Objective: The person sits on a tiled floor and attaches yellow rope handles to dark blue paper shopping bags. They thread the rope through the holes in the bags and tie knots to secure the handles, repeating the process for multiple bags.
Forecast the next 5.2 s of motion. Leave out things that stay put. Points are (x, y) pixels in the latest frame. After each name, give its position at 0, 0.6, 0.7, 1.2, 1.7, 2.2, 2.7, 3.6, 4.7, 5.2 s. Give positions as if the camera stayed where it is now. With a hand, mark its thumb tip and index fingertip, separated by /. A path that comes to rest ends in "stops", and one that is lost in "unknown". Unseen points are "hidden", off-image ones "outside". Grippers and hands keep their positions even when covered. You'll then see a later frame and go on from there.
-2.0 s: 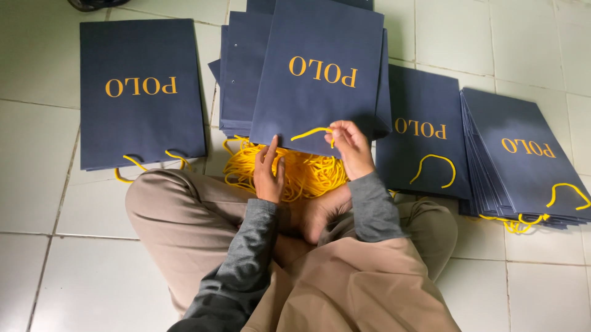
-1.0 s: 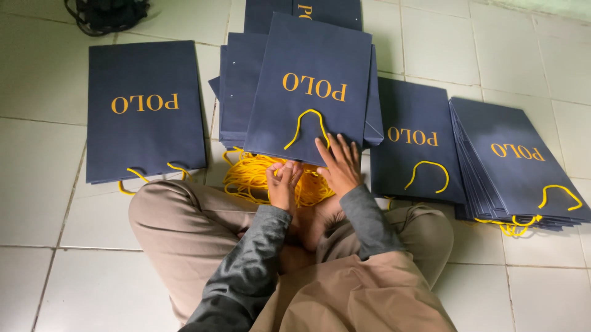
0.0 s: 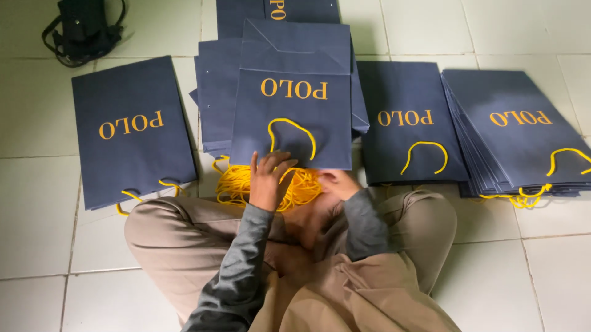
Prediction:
dark blue POLO paper bag: (294, 95) (303, 92) (307, 91) (398, 109) (414, 126) (415, 126) (472, 88) (408, 124) stops
left hand: (292, 171)/(295, 163) (288, 174)/(284, 149) (294, 169)/(290, 157) (362, 167)/(352, 151) (375, 181)/(364, 163) (373, 178)/(367, 163) (396, 171)/(392, 159) (370, 183)/(364, 171) (292, 183)/(293, 177) (346, 252)/(348, 252)
right hand: (317, 182)/(317, 174) (335, 156)/(334, 149) (338, 149)/(341, 146) (440, 165)/(448, 167) (449, 161)/(454, 169) (442, 166)/(460, 172) (470, 157)/(484, 150) (401, 182)/(407, 159) (365, 165)/(366, 155) (325, 168)/(324, 155)

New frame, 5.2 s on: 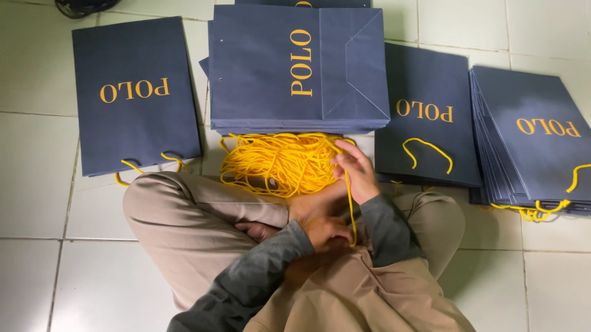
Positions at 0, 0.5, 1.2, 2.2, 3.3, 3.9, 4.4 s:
dark blue POLO paper bag: (299, 64) (299, 64) (298, 66) (325, 92) (315, 84) (312, 84) (309, 89)
short yellow rope: (350, 196) (355, 193) (350, 122) (356, 151) (328, 159) (329, 158) (329, 144)
left hand: (349, 245)/(351, 245) (285, 239)/(306, 225) (220, 116)/(210, 117) (310, 182)/(311, 184) (289, 164)/(288, 164) (289, 161)/(288, 154) (294, 162)/(284, 150)
right hand: (337, 157)/(338, 142) (374, 142)/(370, 130) (347, 132)/(353, 112) (333, 149)/(375, 128) (300, 165)/(301, 148) (310, 161)/(301, 153) (290, 151)/(282, 149)

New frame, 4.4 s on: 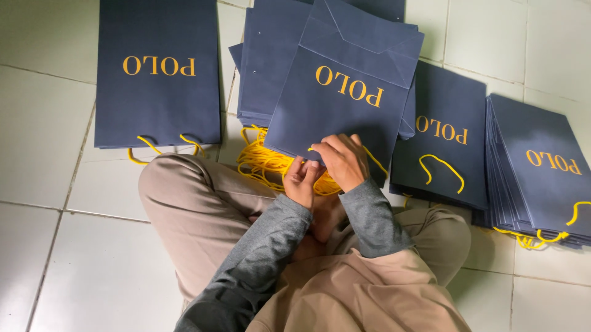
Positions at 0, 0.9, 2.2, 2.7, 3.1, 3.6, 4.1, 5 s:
dark blue POLO paper bag: (345, 91) (345, 90) (346, 89) (354, 82) stops
short yellow rope: (362, 148) (358, 138) (323, 144) (339, 148) (359, 145) (352, 129) (349, 129) (344, 130)
left hand: (316, 161)/(307, 148) (316, 162)/(307, 148) (311, 158)/(312, 157) (279, 176)/(279, 170) (328, 176)/(332, 168) (341, 158)/(339, 158) (337, 157)/(335, 159) (334, 159)/(332, 161)
right hand: (320, 150)/(313, 147) (314, 149)/(313, 148) (321, 156)/(315, 122) (347, 162)/(338, 130) (402, 155)/(403, 152) (363, 152)/(366, 144) (363, 153)/(361, 148) (351, 154)/(350, 147)

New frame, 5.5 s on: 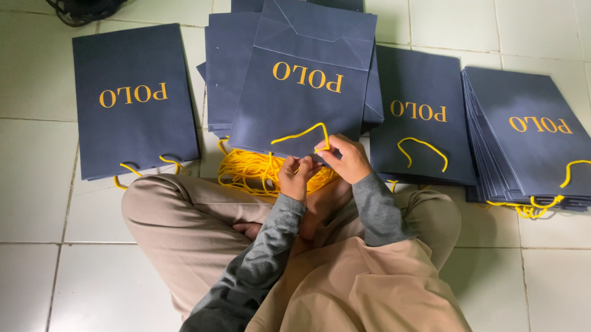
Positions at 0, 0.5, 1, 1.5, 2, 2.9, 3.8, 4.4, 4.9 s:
short yellow rope: (309, 129) (309, 128) (308, 130) (310, 130) (310, 131) (312, 128) (306, 112) (303, 134) (304, 134)
left hand: (308, 157)/(307, 159) (309, 157)/(307, 159) (318, 154)/(313, 157) (316, 154)/(310, 151) (315, 157)/(312, 155) (321, 157)/(322, 156) (319, 172)/(321, 169) (320, 196)/(323, 195) (307, 168)/(322, 176)
right hand: (321, 151)/(319, 147) (319, 150)/(318, 146) (318, 149)/(319, 149) (320, 152)/(316, 150) (320, 150)/(319, 152) (326, 160)/(326, 131) (335, 139)/(335, 125) (327, 160)/(320, 151) (314, 187)/(309, 182)

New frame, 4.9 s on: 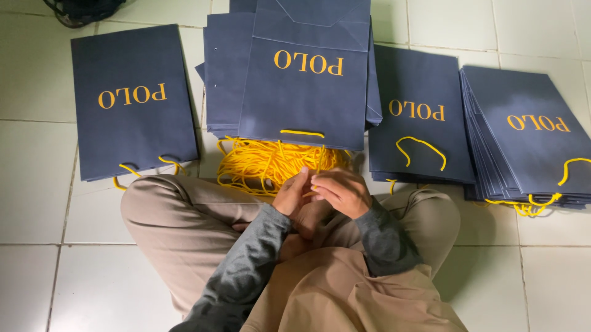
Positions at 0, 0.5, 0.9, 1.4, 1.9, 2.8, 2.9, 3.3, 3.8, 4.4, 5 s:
left hand: (306, 167)/(321, 175) (302, 163)/(302, 159) (298, 164)/(298, 160) (295, 159)/(294, 158) (300, 160)/(296, 157) (295, 160)/(293, 160) (296, 161)/(295, 161) (294, 162)/(292, 160) (300, 164)/(299, 161) (304, 170)/(298, 161) (304, 170)/(301, 179)
right hand: (314, 185)/(309, 181) (307, 158)/(301, 152) (303, 154)/(301, 149) (305, 158)/(302, 155) (307, 162)/(306, 150) (306, 163)/(300, 151) (307, 165)/(302, 155) (307, 161)/(301, 155) (311, 156)/(308, 154) (309, 163)/(303, 160) (313, 162)/(306, 165)

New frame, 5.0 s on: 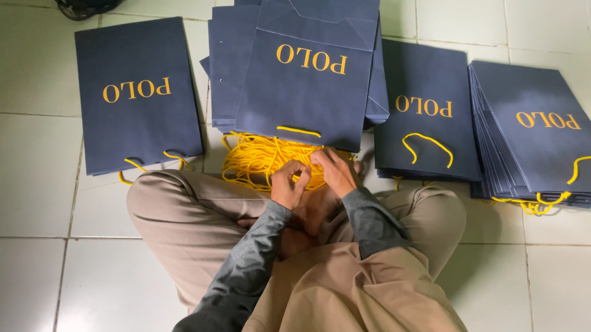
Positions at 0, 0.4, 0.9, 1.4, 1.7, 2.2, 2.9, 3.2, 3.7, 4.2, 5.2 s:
short yellow rope: (299, 130) (299, 131) (301, 131) (301, 129) (296, 132) (274, 139) (270, 146) (268, 147) (270, 146) (304, 133) (305, 128)
left hand: (310, 167)/(307, 175) (280, 158)/(267, 147) (287, 157)/(290, 157) (284, 152)/(280, 148) (269, 150)/(266, 147) (264, 149)/(265, 147) (267, 150)/(264, 150) (267, 149)/(265, 148) (257, 152)/(257, 152) (258, 152)/(259, 152) (271, 159)/(267, 155)
right hand: (319, 159)/(312, 161) (320, 165)/(317, 167) (297, 172)/(298, 162) (299, 162)/(299, 155) (276, 143)/(271, 141) (262, 142)/(263, 139) (270, 144)/(269, 142) (267, 146)/(266, 145) (275, 147)/(268, 143) (281, 143)/(267, 149) (280, 141)/(279, 139)

